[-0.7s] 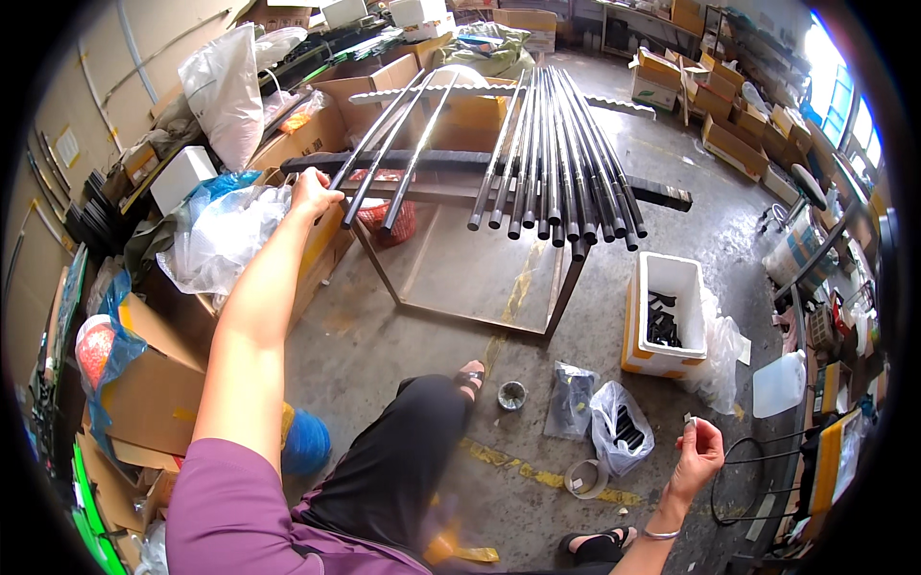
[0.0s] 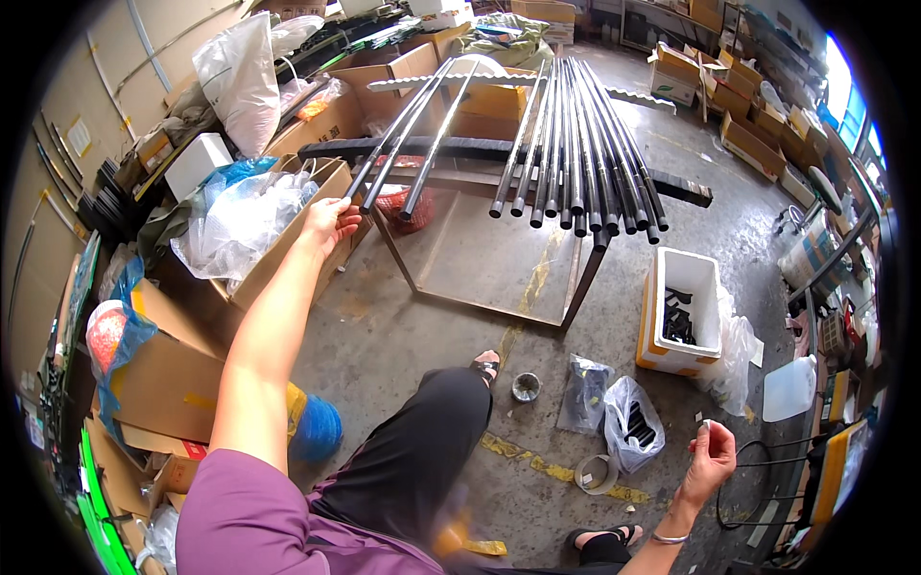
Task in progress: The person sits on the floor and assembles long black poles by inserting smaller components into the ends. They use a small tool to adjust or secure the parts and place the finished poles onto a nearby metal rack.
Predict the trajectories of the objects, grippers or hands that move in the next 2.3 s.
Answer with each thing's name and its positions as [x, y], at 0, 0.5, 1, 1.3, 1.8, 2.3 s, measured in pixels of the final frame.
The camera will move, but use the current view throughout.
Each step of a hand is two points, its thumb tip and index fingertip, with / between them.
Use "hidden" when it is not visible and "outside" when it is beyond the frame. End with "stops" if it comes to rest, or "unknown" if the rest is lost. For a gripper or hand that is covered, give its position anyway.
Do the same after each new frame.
small metal tool: [698, 422] [696, 423] [475, 536] [465, 555] [503, 546] [613, 489]
left hand: [346, 196]/[347, 202] [357, 303]/[359, 306] [374, 477]/[373, 473] [378, 494]/[374, 493] [387, 490]/[384, 491] [409, 459]/[407, 458]

